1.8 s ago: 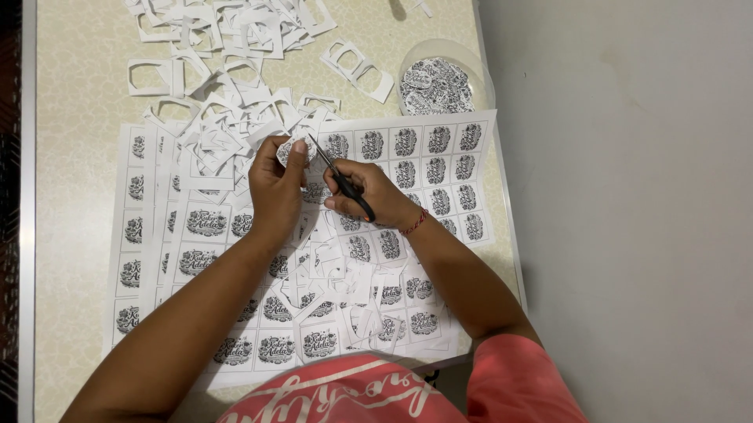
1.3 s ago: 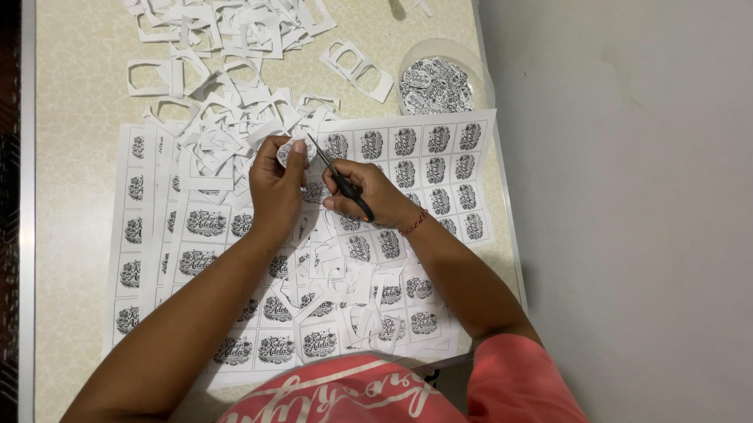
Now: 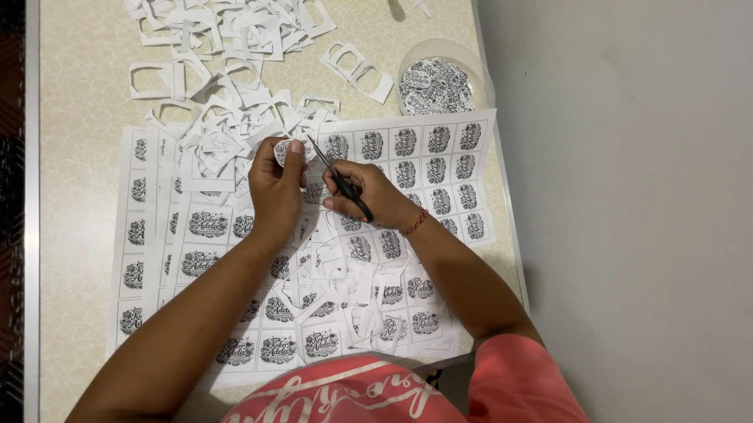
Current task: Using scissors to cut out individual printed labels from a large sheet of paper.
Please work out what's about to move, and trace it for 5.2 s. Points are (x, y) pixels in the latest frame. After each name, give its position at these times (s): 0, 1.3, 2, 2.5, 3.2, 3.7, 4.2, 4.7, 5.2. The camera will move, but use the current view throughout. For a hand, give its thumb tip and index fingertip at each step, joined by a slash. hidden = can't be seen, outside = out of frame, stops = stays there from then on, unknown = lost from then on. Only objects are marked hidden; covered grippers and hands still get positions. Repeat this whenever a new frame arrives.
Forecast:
black-handled scissors: (338, 179) (339, 180) (339, 180) (339, 180) (339, 181) (337, 180) (337, 180) (337, 179) (376, 145)
left hand: (293, 145)/(300, 151) (301, 148)/(307, 154) (307, 158)/(313, 164) (311, 157)/(314, 167) (298, 152)/(306, 167) (295, 147)/(303, 167) (293, 146)/(302, 165) (292, 146)/(303, 164) (278, 153)/(302, 155)
right hand: (324, 205)/(329, 195) (323, 205)/(330, 194) (325, 204)/(328, 195) (324, 204)/(329, 195) (324, 204)/(329, 195) (322, 206)/(327, 194) (323, 205)/(328, 194) (323, 203)/(328, 193) (355, 168)/(352, 151)

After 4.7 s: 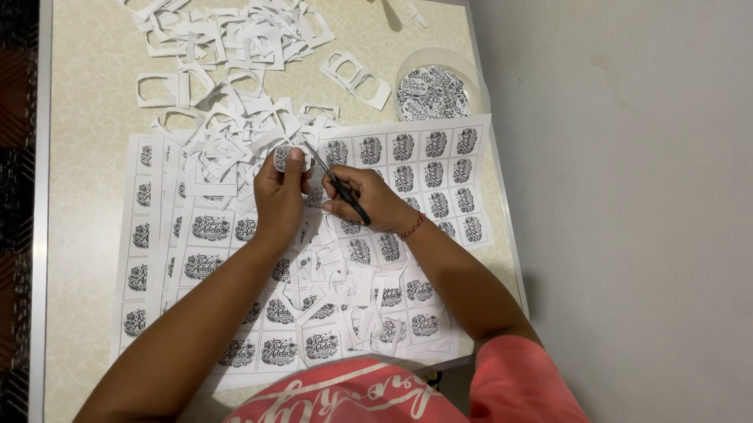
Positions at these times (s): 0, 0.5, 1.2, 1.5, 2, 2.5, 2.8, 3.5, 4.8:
black-handled scissors: (337, 184) (374, 151) (462, 88) (443, 118) (375, 180) (343, 175) (327, 138) (468, 222) (332, 144)
small rounded printed label: (291, 159) (296, 158) (433, 102) hidden hidden hidden hidden hidden hidden
left hand: (292, 153)/(303, 170) (279, 159)/(302, 161) (319, 163)/(318, 135) (313, 183)/(308, 148) (333, 189)/(319, 180) (360, 213)/(350, 151) (339, 157)/(342, 142) (457, 213)/(452, 213) (329, 148)/(336, 121)
right hand: (323, 207)/(328, 198) (354, 172)/(351, 156) (437, 91)/(436, 90) (416, 131)/(424, 106) (340, 197)/(371, 163) (334, 210)/(350, 184) (342, 172)/(340, 163) (67, 412)/(146, 387) (324, 185)/(322, 159)

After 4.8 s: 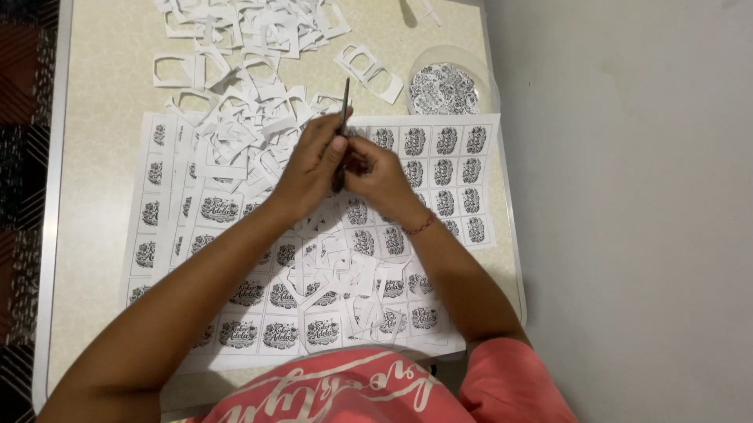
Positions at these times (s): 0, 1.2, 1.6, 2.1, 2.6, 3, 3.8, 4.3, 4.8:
black-handled scissors: (342, 133) (369, 109) (368, 115) (348, 115) (342, 132) (337, 137) (329, 140) stops
square printed label: hidden (333, 125) (313, 121) (304, 119) (302, 124) stops
left hand: (339, 136)/(348, 111) (324, 130)/(330, 120) (291, 115)/(306, 110) (296, 122)/(301, 106) (292, 124)/(301, 110) (292, 123)/(301, 110) (295, 124)/(303, 111) (296, 129)/(309, 116) (295, 130)/(311, 119)
right hand: (331, 173)/(331, 148) (356, 132)/(354, 115) (358, 133)/(352, 120) (336, 137)/(335, 126) (327, 161)/(330, 141) (322, 166)/(324, 146) (318, 172)/(321, 150) stops

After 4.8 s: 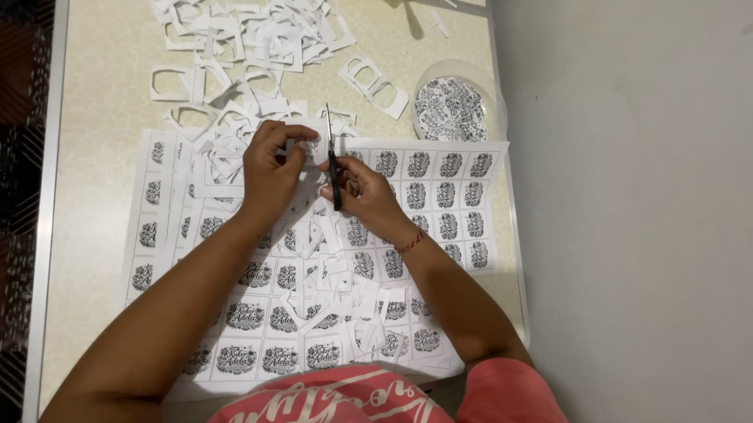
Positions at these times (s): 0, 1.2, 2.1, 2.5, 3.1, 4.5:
black-handled scissors: (332, 161) (333, 158) (336, 160) (334, 160) (349, 156) (335, 186)
right hand: (321, 193)/(323, 168) (322, 193)/(323, 169) (326, 188)/(325, 170) (323, 192)/(322, 173) (338, 180)/(334, 168) (330, 211)/(332, 206)

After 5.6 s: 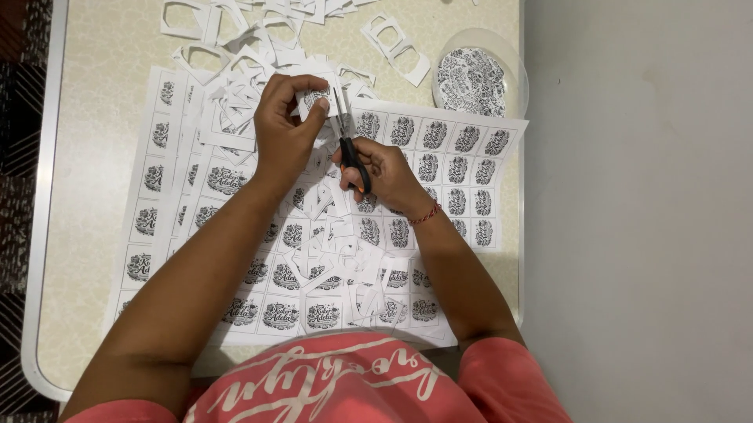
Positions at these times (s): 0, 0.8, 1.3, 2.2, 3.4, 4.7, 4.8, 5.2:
square printed label: (316, 99) (311, 92) (307, 91) (306, 87) (313, 92) stops
left hand: (325, 100)/(324, 88) (324, 102)/(310, 68) (320, 96)/(286, 55) (315, 92)/(284, 58) (319, 94)/(318, 111) stops

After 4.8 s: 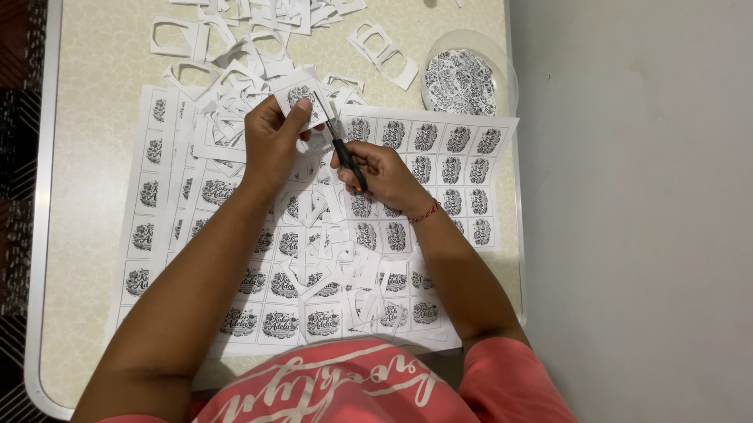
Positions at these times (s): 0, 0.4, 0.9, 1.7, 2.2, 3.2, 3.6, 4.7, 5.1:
left hand: (304, 103)/(307, 118) (304, 103)/(309, 118) (307, 101)/(311, 117) (313, 111)/(316, 129) (304, 105)/(311, 122) (309, 105)/(314, 125) (306, 103)/(312, 119) (307, 99)/(308, 105) (298, 103)/(298, 106)

